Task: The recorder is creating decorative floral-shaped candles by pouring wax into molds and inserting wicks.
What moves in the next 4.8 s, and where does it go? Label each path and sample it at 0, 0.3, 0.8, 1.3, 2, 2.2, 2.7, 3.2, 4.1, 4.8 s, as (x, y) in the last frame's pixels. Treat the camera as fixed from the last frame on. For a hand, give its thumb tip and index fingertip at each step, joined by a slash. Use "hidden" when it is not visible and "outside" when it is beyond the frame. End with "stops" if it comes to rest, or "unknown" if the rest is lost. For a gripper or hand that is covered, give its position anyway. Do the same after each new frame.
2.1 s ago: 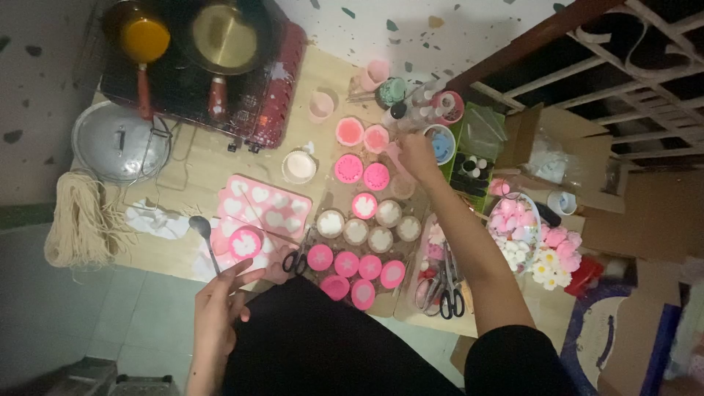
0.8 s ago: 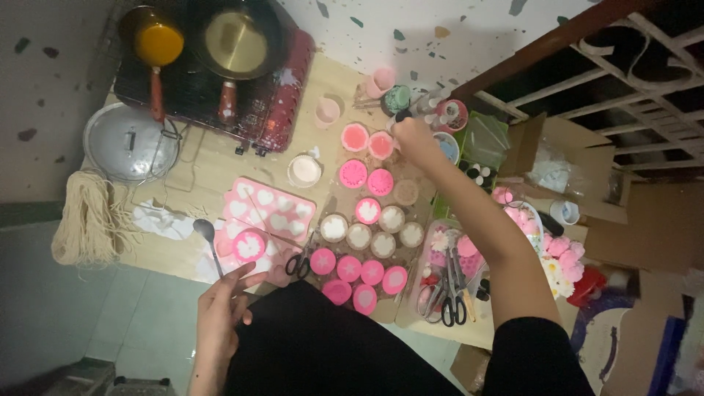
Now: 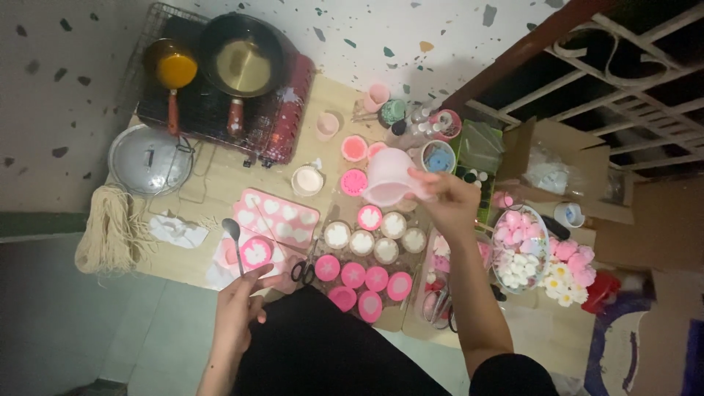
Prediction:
metal spoon: (236, 246) (230, 258) (244, 247) (238, 223) (220, 229) (223, 229) (235, 230) (232, 233) (239, 234) (239, 214)
translucent pink pouring cup: (389, 176) (374, 173) (305, 175) (291, 164) stops
black saucepan with wooden handle: (242, 59) (242, 59) (242, 59) (242, 59) (262, 67) (289, 94) (349, 154) (358, 164) (322, 108) (243, 33)
left hand: (253, 274)/(269, 268) (251, 282)/(264, 276) (250, 278)/(262, 269) (229, 249)/(240, 251) (205, 252)/(218, 254) (208, 252)/(219, 254) (220, 253)/(226, 255) (217, 255)/(220, 263) (223, 254)/(231, 257) (224, 246)/(226, 255)
right hand: (411, 192)/(426, 194) (394, 176)/(407, 178) (314, 181)/(324, 185) (269, 126)/(274, 134) (263, 137)/(268, 143) (293, 166)/(296, 167) (339, 218)/(341, 224) (346, 222)/(349, 228) (329, 180)/(331, 183) (256, 104)/(262, 108)

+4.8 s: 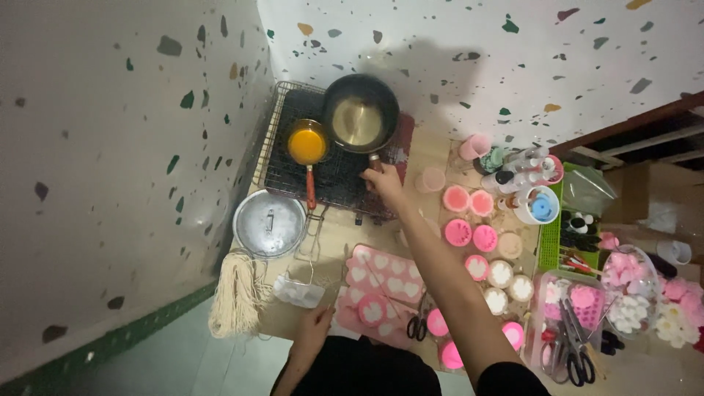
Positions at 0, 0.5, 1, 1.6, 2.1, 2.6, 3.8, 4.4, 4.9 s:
metal spoon: (342, 276) (344, 275) (359, 276) (442, 250) (420, 242) (420, 236) (420, 230) (415, 244) (414, 246)
left hand: (332, 310)/(332, 317) (336, 310)/(336, 311) (355, 292)/(368, 287) (403, 270)/(388, 246) (412, 247)/(398, 222) stops
right hand: (364, 173)/(368, 176) (362, 176)/(367, 180) (387, 305)/(382, 290) (450, 266)/(447, 252) (434, 238)/(431, 242) (425, 243)/(422, 234) (434, 226)/(432, 230) (421, 244)/(419, 240) (421, 247)/(419, 243)

